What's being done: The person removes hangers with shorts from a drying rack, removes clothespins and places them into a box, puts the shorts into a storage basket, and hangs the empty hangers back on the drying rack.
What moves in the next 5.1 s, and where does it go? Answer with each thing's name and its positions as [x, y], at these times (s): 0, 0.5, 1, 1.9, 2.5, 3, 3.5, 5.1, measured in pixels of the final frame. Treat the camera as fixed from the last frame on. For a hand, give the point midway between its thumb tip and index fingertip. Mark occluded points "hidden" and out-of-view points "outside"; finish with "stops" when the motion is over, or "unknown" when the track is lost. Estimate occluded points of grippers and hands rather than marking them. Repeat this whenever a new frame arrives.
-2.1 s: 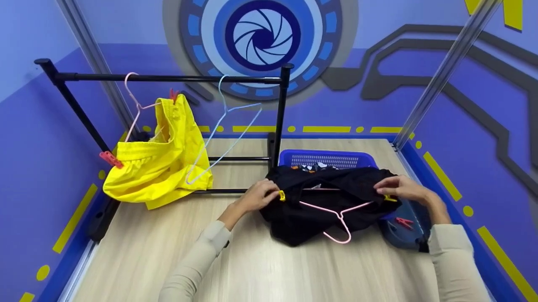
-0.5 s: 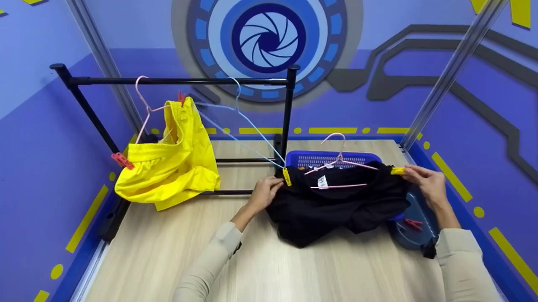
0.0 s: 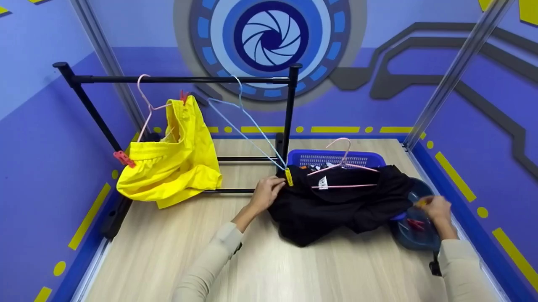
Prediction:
yellow clothespin: [422, 203] [411, 221] stops
yellow clothespin: [289, 177] [289, 177] [289, 177] [293, 177] [356, 139] [422, 183] [412, 209] hidden

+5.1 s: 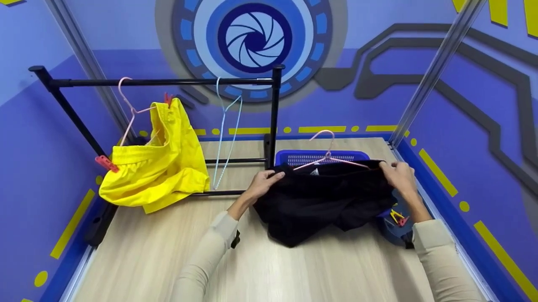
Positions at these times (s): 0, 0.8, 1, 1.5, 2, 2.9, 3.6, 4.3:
pink wire hanger: [329, 160] [331, 157] [329, 156] [336, 146] [349, 154] [373, 144] [356, 141] [291, 120]
left hand: [281, 181] [282, 181] [285, 182] [290, 173] [297, 170] [298, 193] [215, 112] [172, 90]

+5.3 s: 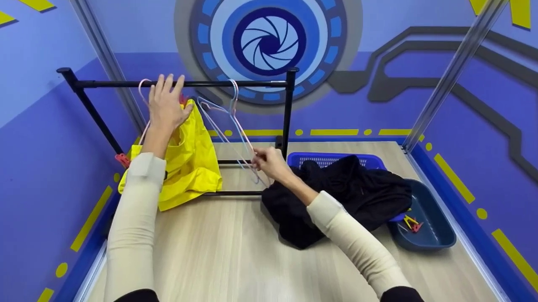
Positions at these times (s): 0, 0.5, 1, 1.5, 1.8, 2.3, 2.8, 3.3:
black shorts: [338, 193] [338, 193] [333, 198] [331, 199] [334, 198] [339, 192] [347, 172] hidden
left hand: [191, 93] [189, 94] [187, 93] [289, 148] [312, 173] [307, 161] [315, 113] unknown
right hand: [257, 156] [271, 166] [356, 176] [360, 180] [369, 173] [384, 164] [406, 125] unknown

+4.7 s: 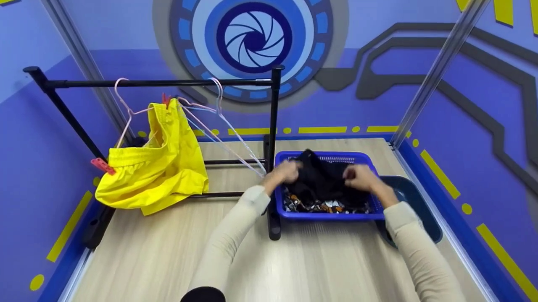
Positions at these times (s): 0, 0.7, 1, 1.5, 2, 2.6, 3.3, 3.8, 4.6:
yellow shorts: [154, 164] [154, 164] [154, 164] [154, 164] [154, 164] [154, 164] [155, 160] [161, 159] [165, 161]
pink wire hanger: [131, 117] [131, 117] [131, 117] [131, 117] [131, 117] [131, 117] [132, 118] [134, 118] [149, 113]
red clothespin: [103, 166] [103, 166] [103, 166] [103, 166] [103, 166] [103, 166] [102, 165] [111, 166] [153, 156]
red clothespin: [166, 101] [166, 101] [166, 101] [166, 101] [166, 101] [166, 101] [165, 100] [161, 98] [147, 95]
left hand: [303, 168] [297, 194] [289, 196] [117, 100] [99, 96] [91, 92] stops
right hand: [349, 181] [344, 209] [343, 210] [343, 209] [327, 175] [176, 163] [127, 180] [117, 176] [161, 162]

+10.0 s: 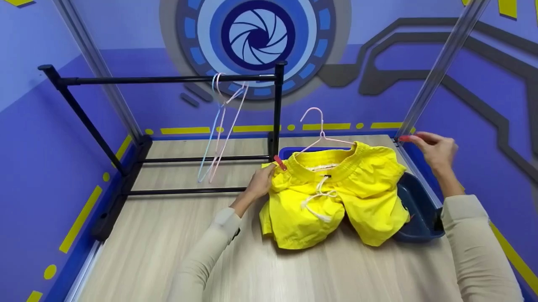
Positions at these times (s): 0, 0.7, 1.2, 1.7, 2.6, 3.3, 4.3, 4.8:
pink wire hanger: [323, 141] [323, 141] [323, 142] [326, 143] [329, 148] [332, 150] [327, 149] [327, 148]
red clothespin: [405, 138] [408, 184] [410, 216] stops
red clothespin: [280, 163] [280, 163] [280, 163] [280, 163] [279, 162] [282, 165] [389, 123] [405, 197]

